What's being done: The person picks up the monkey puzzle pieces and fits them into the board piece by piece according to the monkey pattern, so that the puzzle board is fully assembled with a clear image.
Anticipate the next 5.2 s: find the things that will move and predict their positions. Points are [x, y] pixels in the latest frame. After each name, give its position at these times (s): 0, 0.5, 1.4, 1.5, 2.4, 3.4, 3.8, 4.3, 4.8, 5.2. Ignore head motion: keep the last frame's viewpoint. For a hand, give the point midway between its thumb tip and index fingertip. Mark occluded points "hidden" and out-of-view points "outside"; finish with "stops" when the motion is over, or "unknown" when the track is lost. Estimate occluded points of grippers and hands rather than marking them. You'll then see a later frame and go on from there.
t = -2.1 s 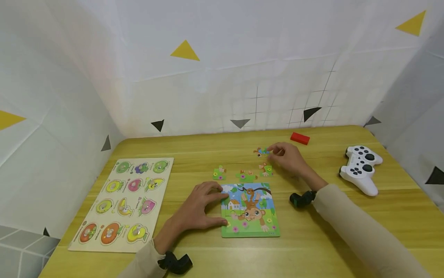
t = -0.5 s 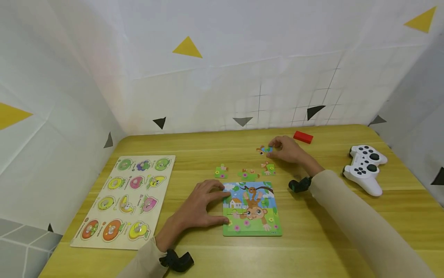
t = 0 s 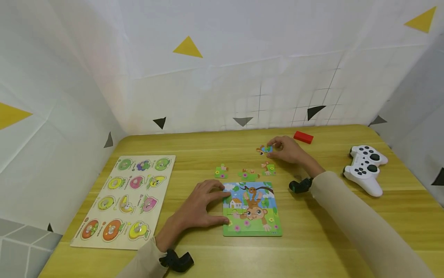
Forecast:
jigsaw piece with monkey eye, ear and tree: [266, 150] [267, 149] [271, 151] [270, 152] [266, 167] [261, 193] [263, 201] [265, 204] stops
right hand: [272, 151] [275, 148] [279, 148] [279, 149] [275, 164] [272, 188] [271, 196] [269, 201] stops

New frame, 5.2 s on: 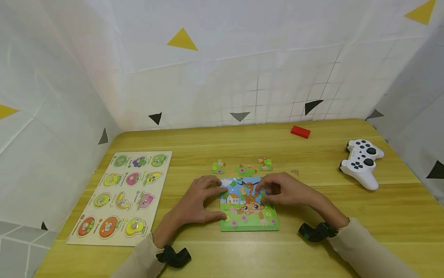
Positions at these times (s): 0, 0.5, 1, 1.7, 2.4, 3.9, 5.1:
right hand: [263, 198] [261, 203] [261, 204] [261, 201] [261, 187] [226, 161] [222, 166]

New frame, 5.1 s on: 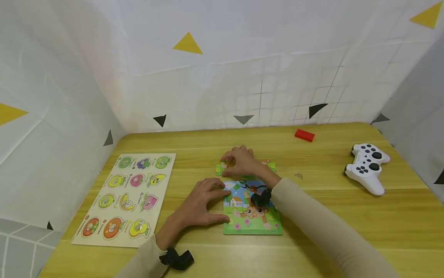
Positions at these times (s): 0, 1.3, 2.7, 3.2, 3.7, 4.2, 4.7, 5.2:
green corner jigsaw piece with yellow flower: [222, 169] [224, 166] [232, 177] [237, 190] [239, 202] [238, 213] [235, 220] [234, 221]
right hand: [225, 168] [227, 161] [238, 170] [241, 182] [244, 192] [243, 204] [240, 211] [240, 214]

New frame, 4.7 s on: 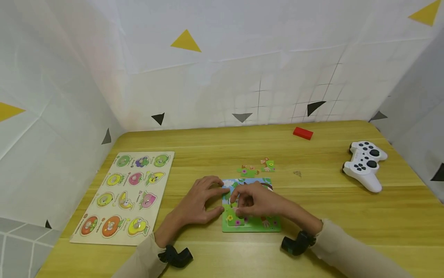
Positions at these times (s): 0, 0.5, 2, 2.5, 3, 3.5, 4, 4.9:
right hand: [238, 209] [238, 212] [239, 220] [240, 220] [245, 198] [260, 172] [258, 169] [249, 171]

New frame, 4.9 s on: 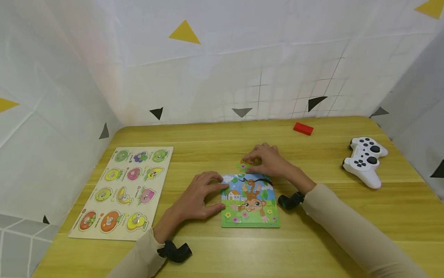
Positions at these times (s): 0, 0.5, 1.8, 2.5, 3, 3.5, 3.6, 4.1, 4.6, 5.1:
green jigsaw piece with pink flower and monkey chin: [246, 166] [243, 165] [243, 164] [247, 166] [249, 180] [249, 188] [250, 190] [248, 205] [248, 213] [249, 214]
right hand: [248, 167] [247, 165] [249, 160] [255, 163] [257, 175] [257, 184] [257, 186] [255, 201] [255, 209] [253, 210]

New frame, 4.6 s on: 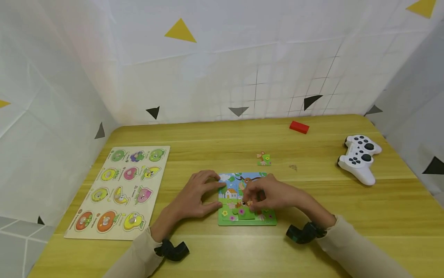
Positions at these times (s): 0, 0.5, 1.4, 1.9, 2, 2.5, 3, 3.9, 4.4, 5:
right hand: [252, 207] [250, 208] [248, 213] [248, 213] [248, 213] [248, 213] [254, 199] [264, 172] [269, 160] [267, 158]

